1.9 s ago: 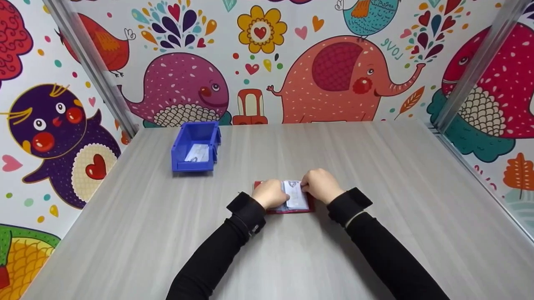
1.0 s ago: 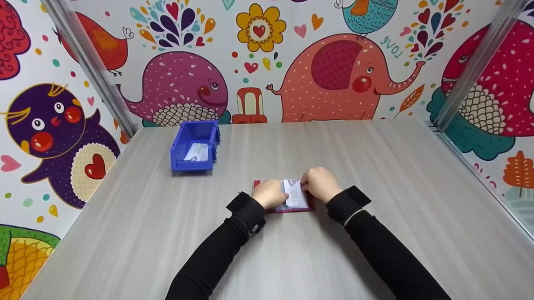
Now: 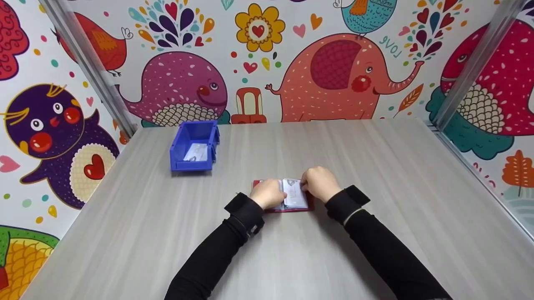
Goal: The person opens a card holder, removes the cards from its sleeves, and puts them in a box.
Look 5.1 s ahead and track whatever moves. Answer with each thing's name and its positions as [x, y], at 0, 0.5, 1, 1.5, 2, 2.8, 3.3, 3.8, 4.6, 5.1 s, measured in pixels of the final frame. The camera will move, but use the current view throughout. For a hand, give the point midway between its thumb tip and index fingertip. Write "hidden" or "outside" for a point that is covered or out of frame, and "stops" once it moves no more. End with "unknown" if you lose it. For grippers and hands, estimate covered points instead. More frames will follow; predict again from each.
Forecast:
white printed card: [291, 193] [284, 191] [279, 191] [256, 172] [228, 150] [205, 139] [195, 140] [194, 144] [197, 152] [197, 152]
left hand: [283, 197] [275, 198] [264, 194] [240, 178] [215, 159] [193, 148] [185, 150] [184, 153] [188, 152] [202, 155]

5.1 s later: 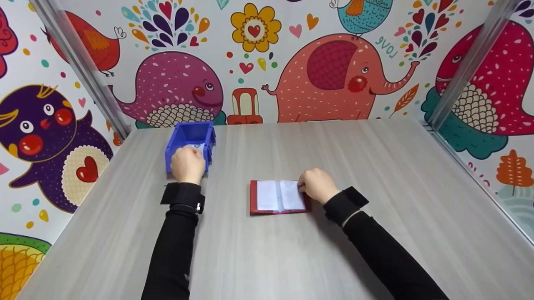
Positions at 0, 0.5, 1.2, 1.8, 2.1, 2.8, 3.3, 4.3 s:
left hand: [198, 156] [217, 159] [239, 166] [255, 179] [258, 187] [256, 197] stops

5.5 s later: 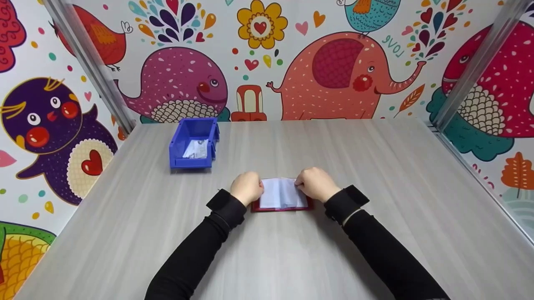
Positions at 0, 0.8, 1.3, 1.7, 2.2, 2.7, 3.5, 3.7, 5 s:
right hand: [300, 190] [293, 195] [287, 194] [284, 194] stops

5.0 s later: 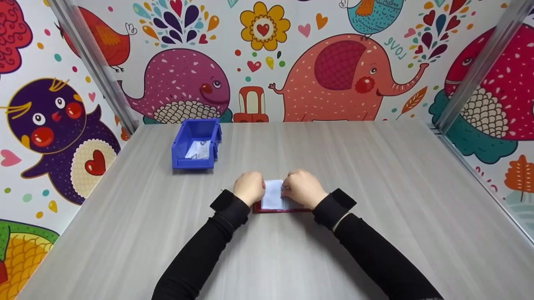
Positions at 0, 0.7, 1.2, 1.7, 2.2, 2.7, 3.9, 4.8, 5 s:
left hand: [261, 193] [261, 193] [261, 193] [260, 193] [261, 193] [261, 193] [278, 194] [281, 199] [285, 200]
right hand: [284, 197] [299, 186] [303, 185] [304, 187] stops

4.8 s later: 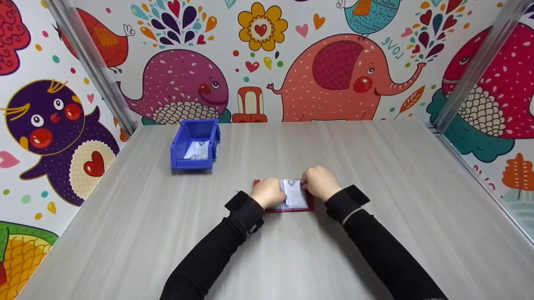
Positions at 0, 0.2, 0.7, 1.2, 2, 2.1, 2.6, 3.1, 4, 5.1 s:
white printed card: [294, 193] [294, 193] [294, 193] [292, 192] [283, 191] [282, 191] [276, 189] [264, 175] [233, 148] [206, 139]
left hand: [280, 199] [284, 200] [284, 199] [284, 198] [270, 198] [268, 198] [260, 195] [248, 185] [220, 160] [193, 150]

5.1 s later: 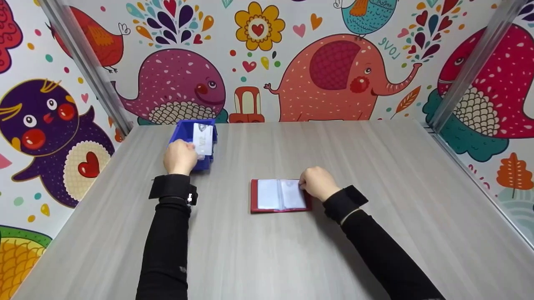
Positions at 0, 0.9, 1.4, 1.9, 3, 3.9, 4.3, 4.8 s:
white printed card: [203, 139] [193, 141] [196, 145] [195, 151] stops
left hand: [190, 150] [182, 152] [185, 153] [185, 152] [202, 152] [243, 172] [255, 186] [258, 198]

